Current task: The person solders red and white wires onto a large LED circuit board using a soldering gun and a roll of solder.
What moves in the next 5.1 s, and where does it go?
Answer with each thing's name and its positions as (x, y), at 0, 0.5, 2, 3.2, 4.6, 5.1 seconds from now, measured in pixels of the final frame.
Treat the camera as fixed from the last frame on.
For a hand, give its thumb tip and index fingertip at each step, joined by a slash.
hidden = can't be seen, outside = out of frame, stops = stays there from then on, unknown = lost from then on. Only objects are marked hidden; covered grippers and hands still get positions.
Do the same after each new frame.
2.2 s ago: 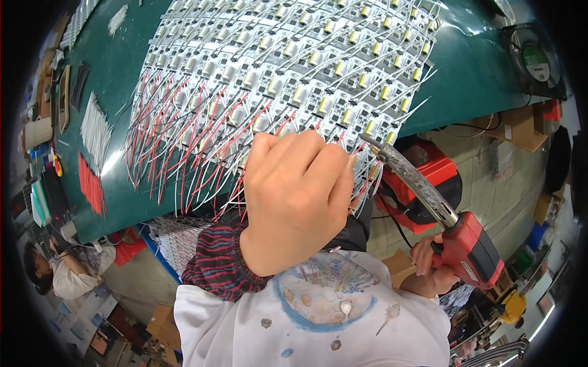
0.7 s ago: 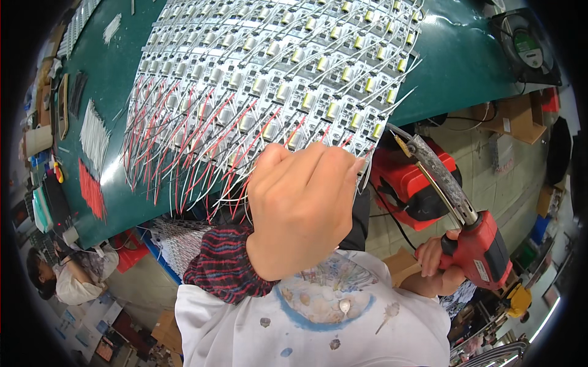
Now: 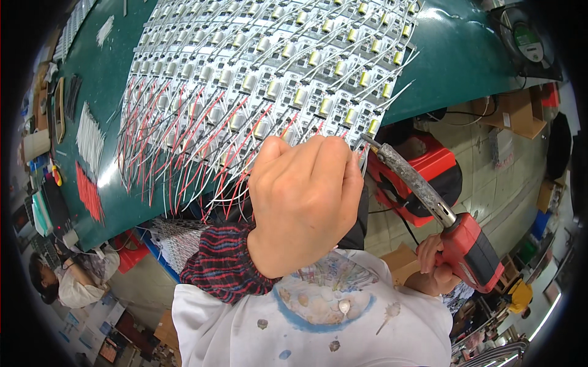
red soldering gun: (459, 237) (474, 235) (448, 109) (444, 108) (461, 101) (451, 102)
LED circuit board with wires: (262, 81) (262, 81) (257, 64) (263, 65) (253, 65) (256, 65)
left hand: (345, 159)/(337, 174) (344, 155)/(339, 170) (141, 41)/(147, 45) (142, 42)/(144, 50) (136, 46)/(140, 52) (133, 50)/(139, 54)
right hand: (440, 266)/(434, 256) (454, 287)/(449, 231) (403, 117)/(413, 103) (399, 118)/(418, 111) (403, 110)/(410, 108) (407, 112)/(415, 105)

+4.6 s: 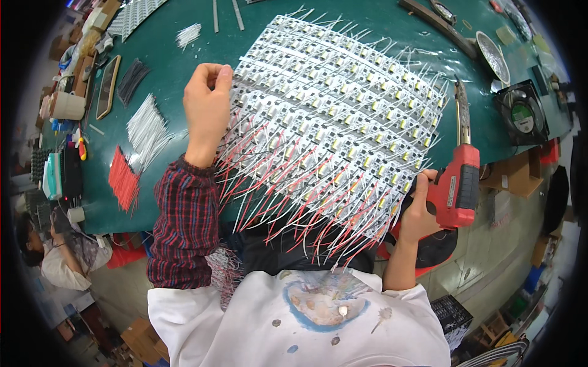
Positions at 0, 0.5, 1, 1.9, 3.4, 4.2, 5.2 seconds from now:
red soldering gun: (461, 170) (454, 170) (467, 165) (465, 175) (453, 202) (459, 185) (515, 189)
thin metal strip: (323, 117) (324, 117) (325, 117) (327, 118) (322, 133) (315, 149) hidden
left hand: (227, 67)/(226, 73) (224, 69)/(224, 75) (227, 65)/(226, 72) (221, 67)/(224, 72) (228, 82)/(224, 84) (213, 103)/(209, 102) (210, 24)/(205, 30)
right hand: (421, 174)/(426, 173) (423, 176)/(429, 171) (427, 170)/(434, 168) (417, 179)/(442, 168) (406, 192)/(421, 179) (413, 187)/(440, 176) (481, 194)/(502, 173)

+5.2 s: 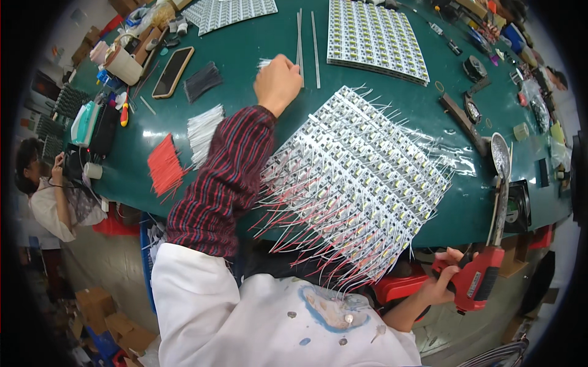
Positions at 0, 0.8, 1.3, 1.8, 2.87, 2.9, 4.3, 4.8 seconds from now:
red soldering gun: (484, 264) (411, 163) (399, 174) (409, 179) (421, 182) (422, 183) (420, 184) (413, 183)
small bunch of black wires: hidden hidden hidden hidden (211, 75) (212, 74) (300, 148) (303, 155)
left hand: (292, 65)/(286, 69) (295, 142)/(288, 143) (295, 146)/(290, 147) (295, 146)/(289, 147) (208, 87)/(207, 86) (208, 86)/(206, 85) (303, 151)/(293, 155) (306, 160)/(296, 160)
right hand: (457, 263)/(477, 251) (391, 207)/(399, 189) (391, 210)/(393, 188) (392, 217)/(397, 193) (411, 215)/(406, 191) (412, 215)/(407, 190) (416, 219)/(411, 194) (416, 213)/(402, 202)

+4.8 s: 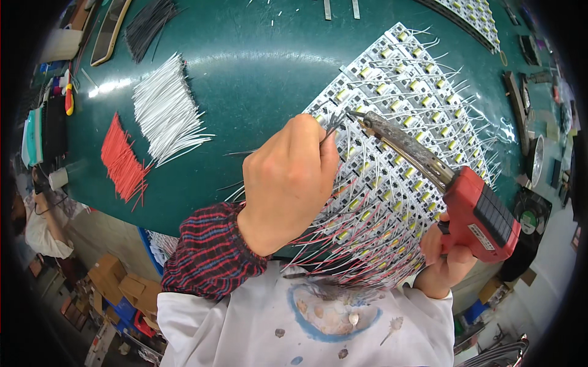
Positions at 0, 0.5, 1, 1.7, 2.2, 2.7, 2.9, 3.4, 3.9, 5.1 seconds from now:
red soldering gun: (469, 198) (463, 195) (471, 200) (484, 215) (469, 210) (469, 213) (467, 211) (472, 213) hidden (467, 227)
small bunch of black wires: (326, 134) (332, 139) (331, 137) (337, 142) (335, 145) (333, 144) (332, 145) (335, 143) (279, 136) (347, 155)
left hand: (329, 140)/(315, 145) (330, 147)/(321, 148) (327, 143)/(318, 147) (347, 141)/(333, 147) (344, 145)/(331, 151) (346, 142)/(332, 147) (345, 139)/(330, 145) (346, 138)/(331, 145) (307, 124)/(306, 126) (356, 152)/(346, 157)
right hand: (468, 252)/(446, 208) (459, 251)/(441, 209) (467, 255)/(447, 202) (477, 266)/(458, 211) (463, 263)/(447, 217) (452, 267)/(451, 215) (451, 267)/(451, 213) (458, 263)/(451, 219) unknown

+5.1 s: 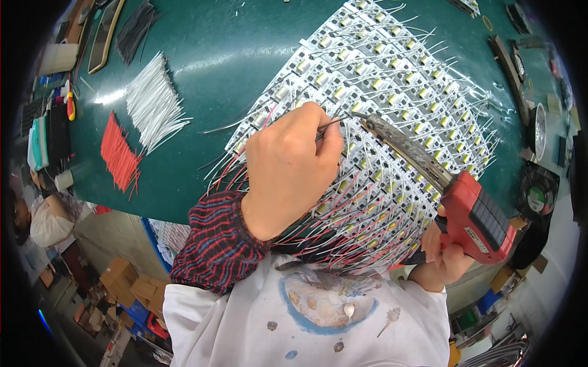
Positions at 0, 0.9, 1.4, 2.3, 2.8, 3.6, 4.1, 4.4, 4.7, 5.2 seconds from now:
red soldering gun: (466, 202) (460, 221) (460, 214) (472, 226) (466, 238) (460, 233) (469, 236) (474, 238) (466, 246) (455, 239)
small bunch of black wires: (322, 128) (336, 141) (334, 143) (307, 147) (348, 157) (349, 154) (284, 174) (383, 170) (366, 163) (373, 163)
left hand: (332, 124)/(321, 129) (345, 139)/(337, 142) (344, 140)/(337, 143) (312, 143)/(308, 146) (356, 156)/(349, 159) (358, 153)/(347, 158) (305, 177)/(296, 174) (394, 175)/(383, 172) (374, 163)/(365, 164) (376, 165)/(368, 167)
right hand: (453, 258)/(449, 203) (453, 267)/(443, 213) (448, 264)/(438, 214) (454, 273)/(452, 217) (458, 285)/(447, 226) (447, 276)/(440, 225) (457, 278)/(450, 228) (459, 284)/(447, 231) (456, 280)/(435, 251) (439, 278)/(429, 235)

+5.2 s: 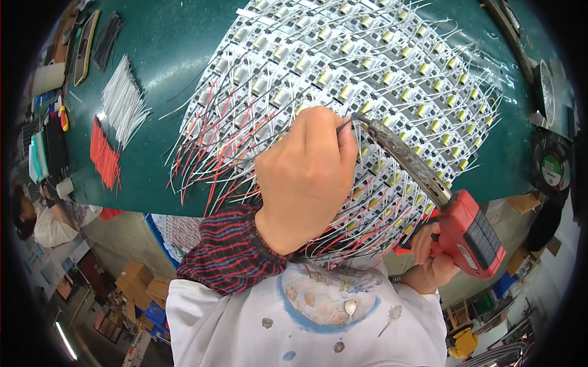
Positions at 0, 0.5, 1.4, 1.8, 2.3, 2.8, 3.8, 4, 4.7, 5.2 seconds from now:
red soldering gun: (460, 218) (467, 224) (463, 234) (465, 237) (471, 240) (474, 248) (460, 242) (466, 245) (459, 239) (465, 247)
small bunch of black wires: (340, 128) (340, 126) (350, 146) (352, 145) (365, 147) (377, 149) (372, 154) stops
left hand: (346, 130)/(333, 132) (345, 129)/(333, 131) (355, 146)/(347, 151) (355, 143)/(348, 148) (345, 136)/(342, 135) (376, 151)/(367, 159) (373, 155)/(364, 161) (372, 153)/(364, 159) (373, 157)/(362, 165) (371, 152)/(368, 154)
right hand: (442, 268)/(429, 215) (448, 278)/(442, 212) (449, 282)/(440, 225) (452, 284)/(440, 229) (451, 286)/(447, 228) (454, 296)/(452, 234) (442, 287)/(443, 227) (450, 289)/(446, 228) (446, 283)/(437, 233) (445, 294)/(441, 237)

